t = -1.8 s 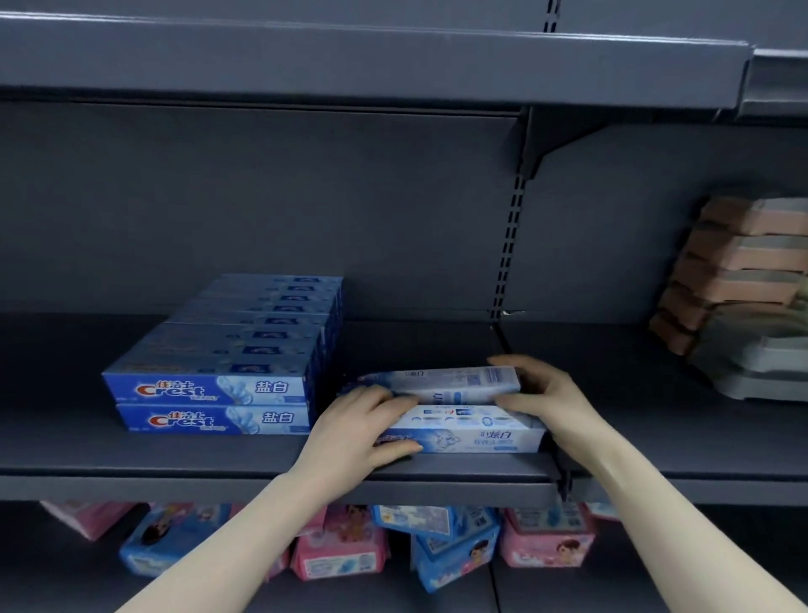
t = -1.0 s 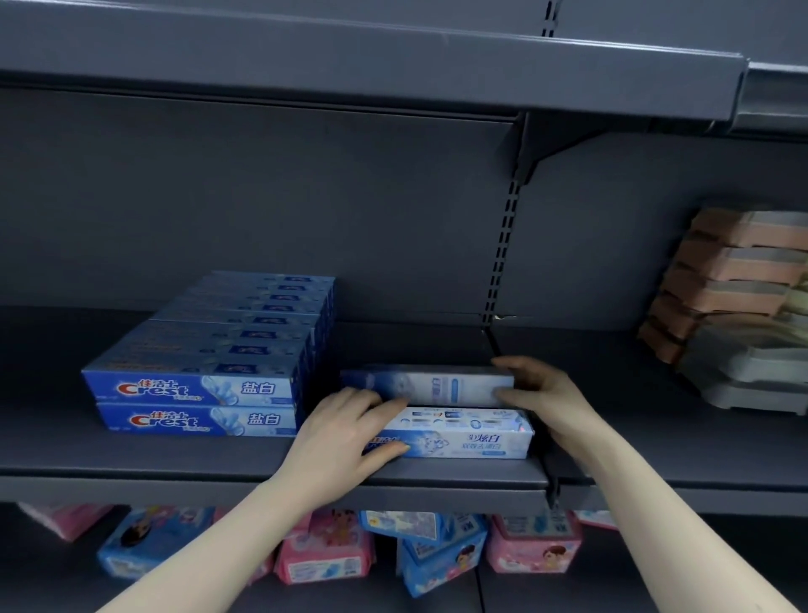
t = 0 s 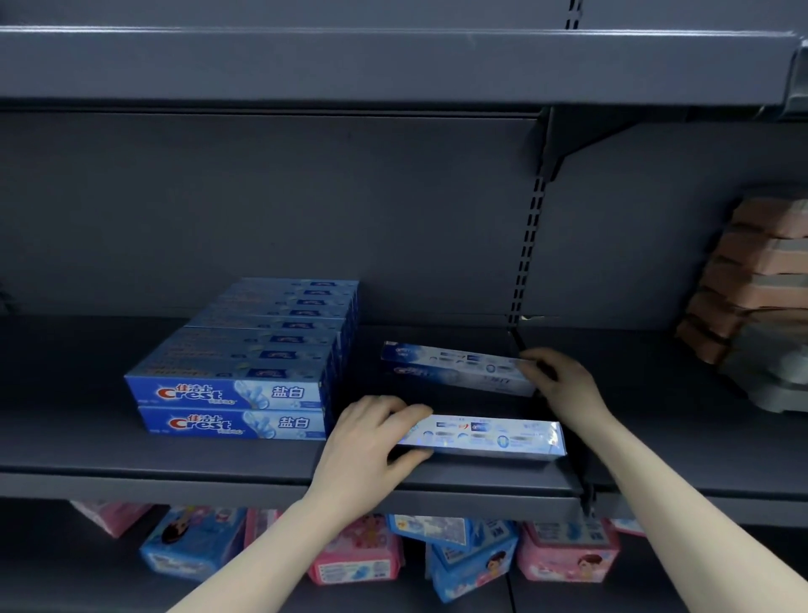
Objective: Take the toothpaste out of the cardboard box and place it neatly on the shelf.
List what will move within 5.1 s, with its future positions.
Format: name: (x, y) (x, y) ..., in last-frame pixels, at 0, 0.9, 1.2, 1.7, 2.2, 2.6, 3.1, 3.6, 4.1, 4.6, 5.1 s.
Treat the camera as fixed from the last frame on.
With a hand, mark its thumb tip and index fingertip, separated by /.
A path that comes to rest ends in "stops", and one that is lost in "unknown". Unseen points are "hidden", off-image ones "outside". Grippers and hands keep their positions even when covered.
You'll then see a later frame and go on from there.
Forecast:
blue and white Crest toothpaste box: (460, 369) (445, 346) (439, 331) (440, 320) stops
blue and white Crest toothpaste box: (467, 435) (466, 425) (467, 424) (462, 420) (460, 418) (461, 420) (458, 419) (464, 421) (459, 417) (464, 421) (461, 434)
left hand: (428, 445)/(428, 409) (428, 435)/(424, 400) (427, 434)/(425, 399) (427, 433)/(422, 397) (425, 430)/(419, 399) (424, 429)/(418, 400) (419, 434)/(405, 401) (408, 416)/(413, 400) (401, 444)/(398, 407) (405, 446)/(411, 417) (427, 438)/(410, 396)
right hand: (518, 364)/(516, 357) (489, 347)/(479, 330) (481, 332)/(472, 316) (483, 318)/(472, 306) (476, 320)/(477, 305) (477, 342)/(474, 342) (519, 427)/(507, 398) (524, 424)/(524, 404) (525, 427)/(515, 382) (527, 434)/(524, 405) (522, 433)/(523, 398)

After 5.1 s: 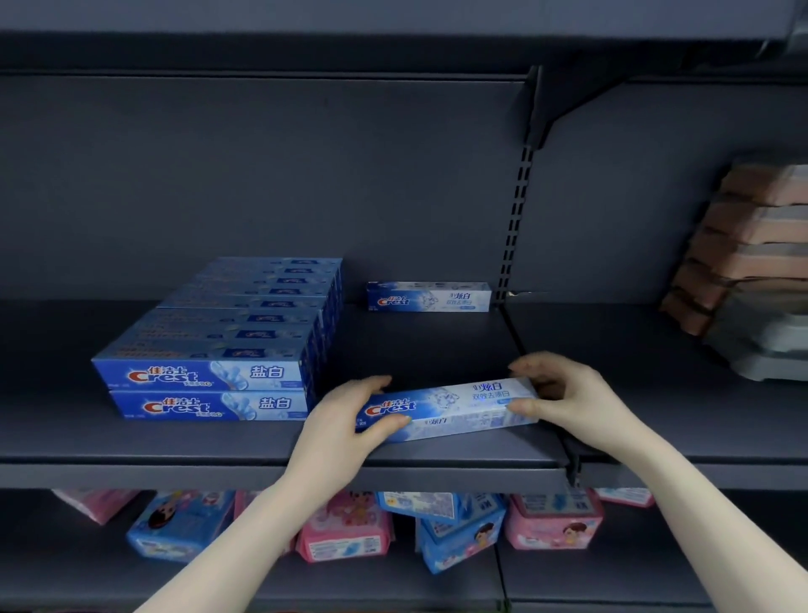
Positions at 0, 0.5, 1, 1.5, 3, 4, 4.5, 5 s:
blue and white Crest toothpaste box: (447, 409) (446, 378) (436, 325) (435, 307) hidden hidden hidden hidden
left hand: (412, 414)/(395, 374) (386, 402)/(398, 375) (385, 351)/(398, 326) (387, 312)/(398, 293) outside/(382, 596) outside outside outside
right hand: (509, 407)/(510, 372) (509, 393)/(502, 370) (490, 330)/(482, 315) (489, 308)/(475, 294) outside/(416, 591) outside outside outside

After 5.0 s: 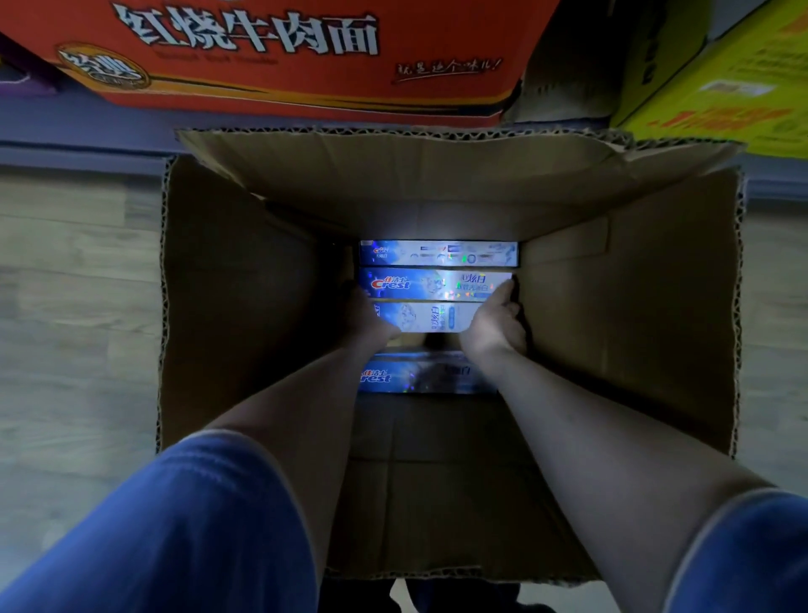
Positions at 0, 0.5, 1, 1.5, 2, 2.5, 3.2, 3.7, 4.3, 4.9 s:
blue and white Crest toothpaste box: (434, 284) (440, 288) (440, 295) (421, 311) (411, 291) (398, 273) (416, 255) (419, 260) hidden hidden
blue and white Crest toothpaste box: (429, 317) (432, 322) (432, 334) (419, 338) (419, 338) (416, 327) (419, 335) (423, 336) hidden hidden
left hand: (400, 331)/(359, 288) (365, 265)/(360, 282) (371, 270)/(363, 284) (356, 286)/(350, 294) (404, 288)/(407, 279) (398, 264)/(391, 271) (397, 243)/(394, 250) (407, 242)/(402, 257) unknown
right hand: (477, 328)/(516, 281) (474, 318)/(506, 306) (481, 312)/(506, 317) (486, 285)/(493, 299) (484, 294)/(477, 303) (481, 331)/(479, 292) (460, 330)/(455, 304) (482, 319)/(460, 307) (788, 495)/(709, 352) unknown

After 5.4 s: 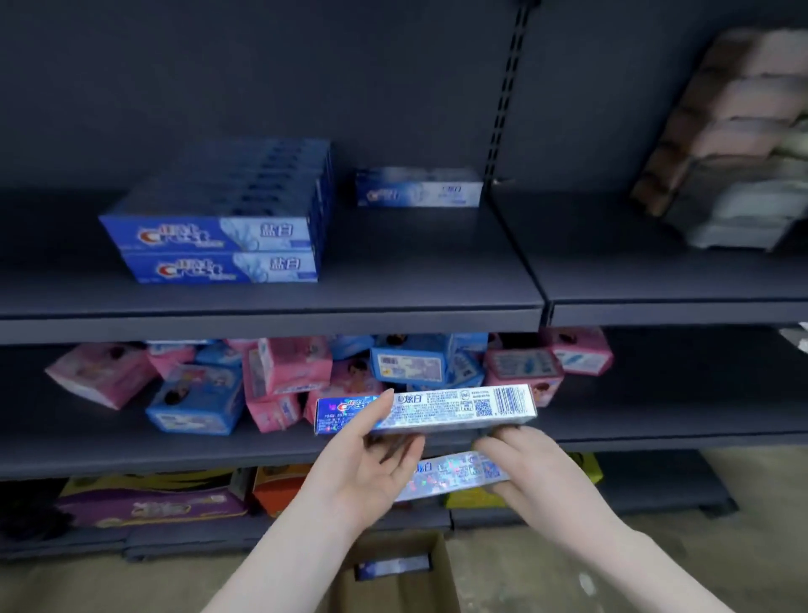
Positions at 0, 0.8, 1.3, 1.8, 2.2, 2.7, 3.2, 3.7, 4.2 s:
blue and white Crest toothpaste box: (425, 409) (446, 272) (436, 240) (425, 226) (443, 217) (449, 227) (444, 215) (439, 222) (442, 214)
blue and white Crest toothpaste box: (442, 476) (472, 351) (509, 280) (495, 271) (490, 271) (487, 272) (488, 272) (487, 273) (465, 266)
left hand: (399, 397)/(405, 403) (424, 246)/(422, 264) (422, 207)/(418, 233) (401, 204)/(353, 222) (396, 179)/(372, 182) (404, 215)/(383, 193) (392, 202)/(375, 204) (390, 215)/(364, 200) (394, 222)/(390, 214)
right hand: (492, 510)/(479, 468) (527, 362)/(507, 336) (557, 298)/(547, 271) (536, 286)/(527, 258) (533, 283)/(523, 253) (531, 280)/(522, 251) (531, 281)/(522, 250) (530, 278)/(521, 248) (507, 267)/(497, 232)

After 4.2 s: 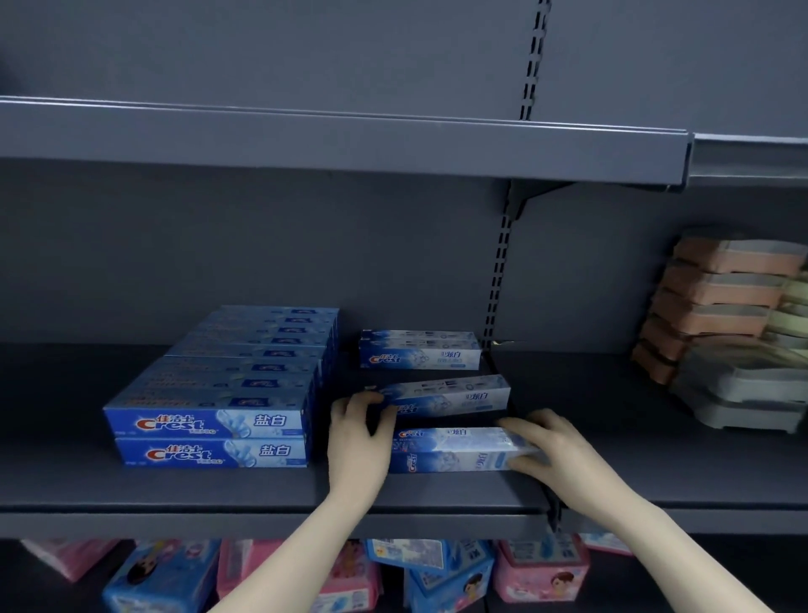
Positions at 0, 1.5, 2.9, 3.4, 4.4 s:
blue and white Crest toothpaste box: (437, 398) (437, 398) (427, 372) (422, 364) (420, 360)
blue and white Crest toothpaste box: (462, 450) (452, 439) (452, 442) (452, 442) (447, 435)
left hand: (389, 404)/(385, 394) (388, 425)/(382, 411) (368, 364)/(384, 368) (376, 347)/(357, 346) (392, 455)/(381, 402)
right hand: (505, 456)/(493, 414) (513, 426)/(515, 425) (489, 369)/(481, 360) (482, 368)/(474, 351) (511, 450)/(499, 419)

